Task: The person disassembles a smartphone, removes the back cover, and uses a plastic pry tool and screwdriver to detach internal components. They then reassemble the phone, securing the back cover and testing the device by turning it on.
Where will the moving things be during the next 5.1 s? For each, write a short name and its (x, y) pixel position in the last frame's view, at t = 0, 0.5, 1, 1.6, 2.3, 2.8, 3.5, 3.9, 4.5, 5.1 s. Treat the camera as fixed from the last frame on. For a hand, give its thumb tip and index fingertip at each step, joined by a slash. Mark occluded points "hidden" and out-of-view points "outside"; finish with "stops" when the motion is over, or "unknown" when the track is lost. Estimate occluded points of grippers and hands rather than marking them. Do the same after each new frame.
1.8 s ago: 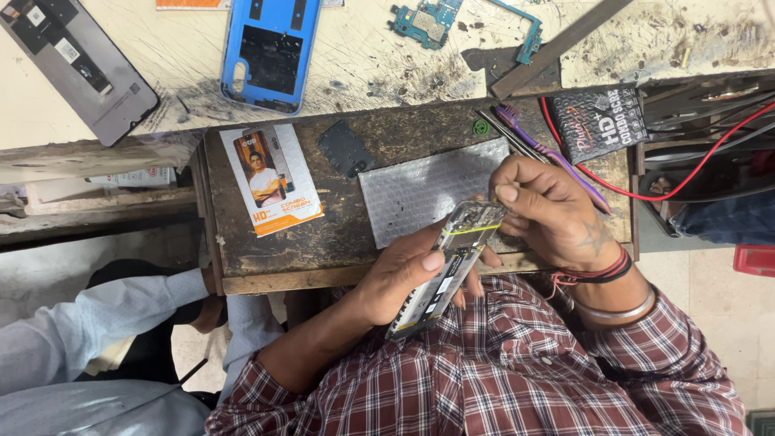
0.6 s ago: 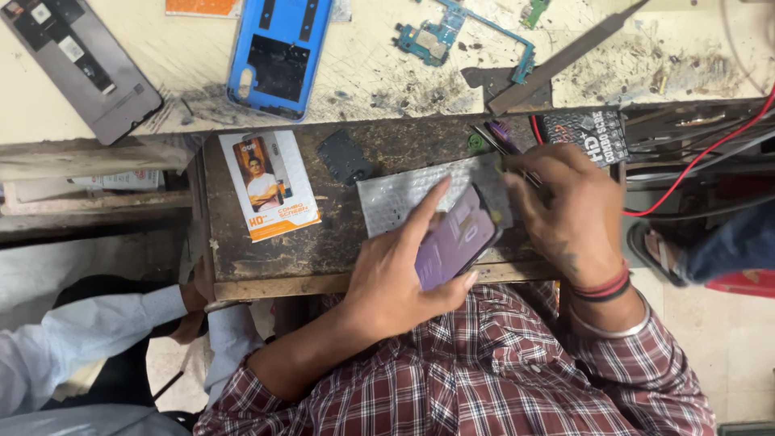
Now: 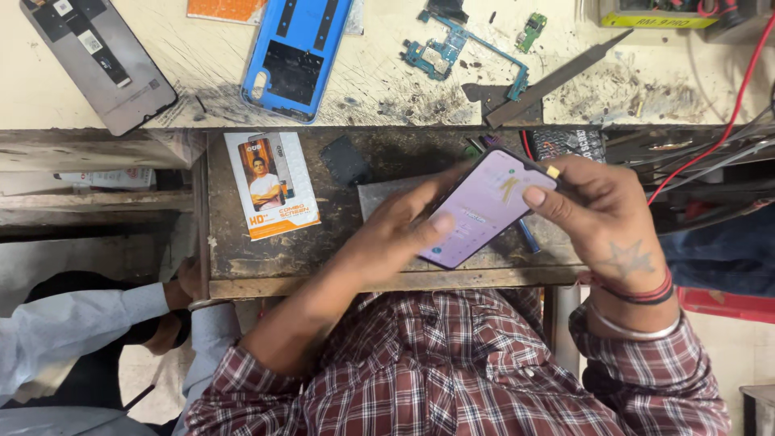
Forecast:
smartphone without back cover: (484, 210) (474, 201) (466, 187) (472, 200) (472, 202) (475, 185) (470, 189) (457, 171) (458, 178) (438, 218)
left hand: (456, 230)/(472, 169) (425, 186)/(493, 205) (418, 173)/(474, 175) (413, 167)/(479, 183) (407, 164)/(484, 188) (401, 162)/(484, 179) (411, 172)/(487, 185) (399, 167)/(477, 175) (417, 188)/(476, 172) (397, 269)/(367, 161)
right hand: (528, 196)/(523, 179) (538, 145)/(546, 134) (482, 198)/(479, 194) (450, 314)/(433, 291) (447, 333)/(427, 308) (447, 310)/(475, 296) (515, 255)/(542, 268) (447, 309)/(489, 312) (493, 244)/(493, 219) (485, 223)/(461, 206)

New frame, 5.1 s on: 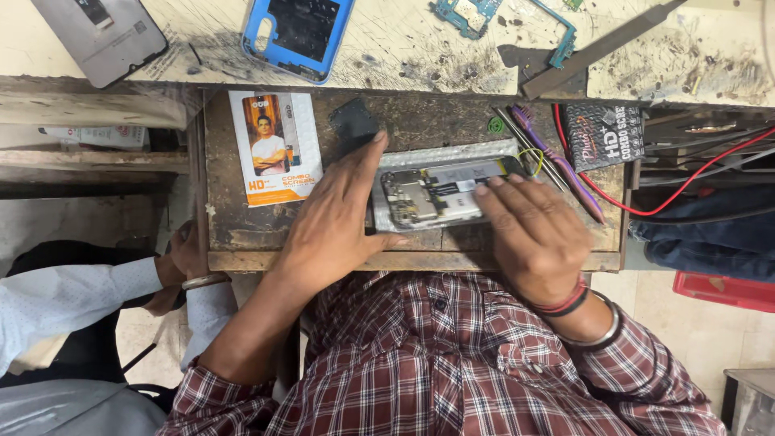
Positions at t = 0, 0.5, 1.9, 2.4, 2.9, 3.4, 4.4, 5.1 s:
black motherboard cover plate: (355, 125) (355, 125) (343, 124) (404, 186) (407, 193) (399, 196) stops
left hand: (406, 245)/(380, 129) (390, 214)/(362, 134) (345, 143)/(349, 121) (399, 216)/(411, 198) (421, 239)/(414, 173) (408, 238)/(396, 163) stops
right hand: (505, 201)/(481, 183) (478, 216)/(475, 193) (467, 220)/(475, 161) (464, 222)/(471, 165) (462, 221)/(471, 164) (464, 220)/(472, 150) (445, 198)/(423, 149) (433, 159)/(427, 147)

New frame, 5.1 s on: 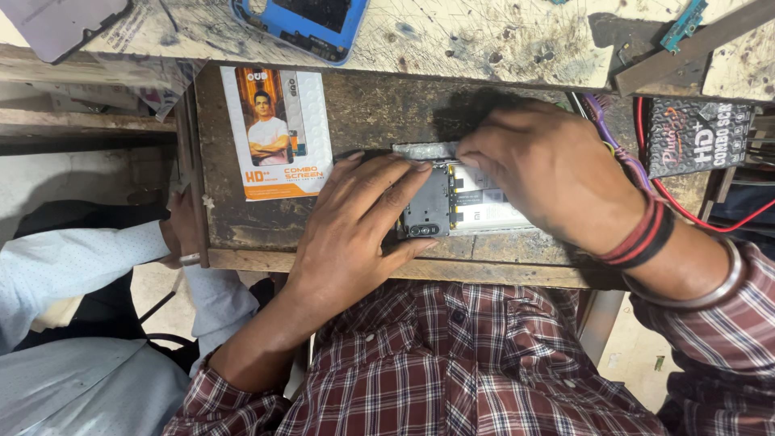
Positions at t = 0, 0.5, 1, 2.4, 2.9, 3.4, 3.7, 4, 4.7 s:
left hand: (431, 254)/(424, 169) (429, 252)/(421, 168) (426, 253)/(420, 170) (426, 247)/(414, 165) (428, 246)/(415, 165) (426, 253)/(419, 165) (430, 248)/(425, 164) (425, 247)/(428, 182) (434, 246)/(433, 190)
right hand: (474, 167)/(467, 151) (455, 165)/(462, 147) (462, 165)/(467, 149) (526, 166)/(525, 141) (550, 168)/(551, 144) (540, 209)/(546, 181) (532, 223)/(541, 195) (523, 230)/(534, 207) (506, 229)/(515, 208)

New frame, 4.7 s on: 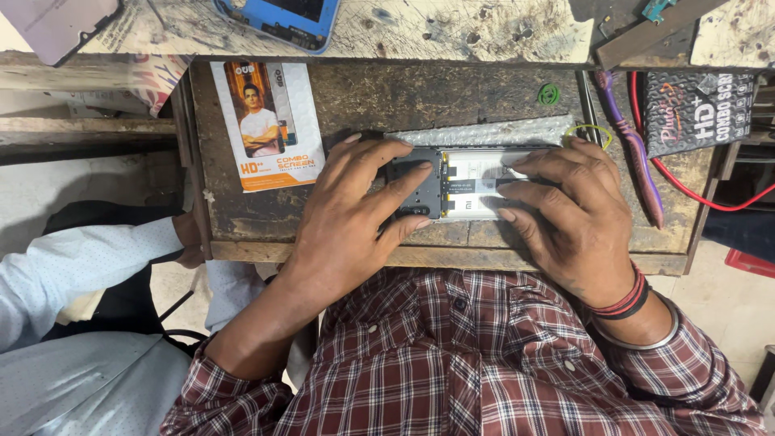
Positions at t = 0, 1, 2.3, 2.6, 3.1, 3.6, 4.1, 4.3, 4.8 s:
left hand: (428, 230)/(426, 173) (422, 233)/(420, 162) (410, 218)/(404, 167) (402, 219)/(406, 165) (396, 227)/(405, 169) (381, 223)/(393, 187) (380, 230)/(392, 187) (380, 228)/(394, 187) (393, 235)/(407, 187)
right hand: (500, 211)/(508, 188) (500, 209)/(508, 187) (447, 244)/(418, 213) (450, 242)/(418, 214) (449, 240)/(416, 215) (449, 238)/(417, 216) (446, 238)/(416, 217) (440, 236)/(415, 217) (439, 246)/(413, 218)

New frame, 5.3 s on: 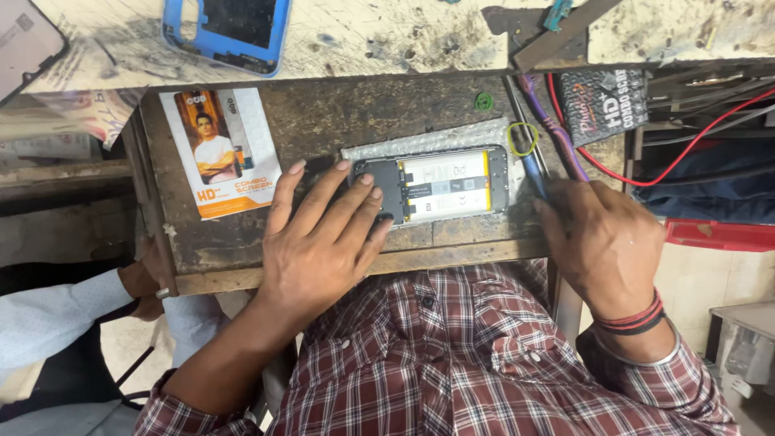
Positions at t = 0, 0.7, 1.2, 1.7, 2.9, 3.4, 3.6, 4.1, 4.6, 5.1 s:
blue screwdriver: (532, 167) (599, 192) (709, 171) (701, 130) outside outside outside (512, 83) (504, 92) (491, 116)
yellow rubber band: (522, 139) (542, 167) (561, 156) stops
metal razor blade: hidden hidden hidden (550, 147) (405, 115) stops
left hand: (386, 225)/(373, 196) (388, 224)/(378, 194) (388, 214)/(378, 195) (399, 204)/(394, 183) (384, 134)/(381, 123) (385, 136)/(381, 125) (382, 129)/(378, 113) (421, 161)/(415, 121) (414, 147)/(406, 133) (413, 145)/(405, 132)
right hand: (542, 204)/(561, 189) (592, 191)/(607, 185) (726, 164)/(711, 169) (728, 125)/(718, 137) outside outside outside (510, 72)/(555, 30) (506, 78)/(546, 42) (487, 114)/(529, 77)

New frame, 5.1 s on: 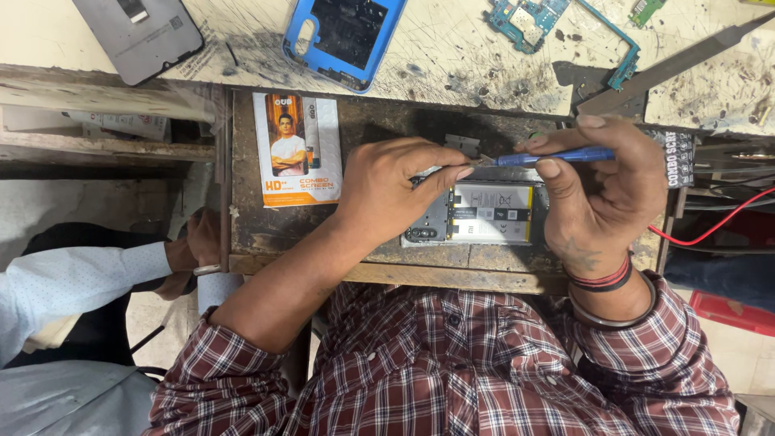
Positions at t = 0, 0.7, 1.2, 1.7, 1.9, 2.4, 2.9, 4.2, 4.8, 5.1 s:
blue screwdriver: (546, 157) (537, 161) (537, 160) (500, 190) (487, 194) (452, 206) (441, 205) (514, 180) (506, 184) (517, 187)
left hand: (467, 173)/(461, 160) (463, 171)/(455, 160) (462, 173)/(462, 159) (440, 195)/(438, 178) (440, 198)/(437, 179) (437, 193)/(437, 181) (435, 192)/(435, 182) (446, 196)/(436, 178) (448, 199)/(438, 181) (428, 192)/(429, 151)
right hand: (544, 155)/(589, 128) (535, 161)/(571, 126) (538, 160)/(576, 130) (490, 197)/(518, 155) (476, 204)/(496, 169) (463, 215)/(459, 207) (453, 219)/(453, 202) (496, 183)/(555, 157) (492, 189)/(548, 167) (491, 196)/(548, 159)

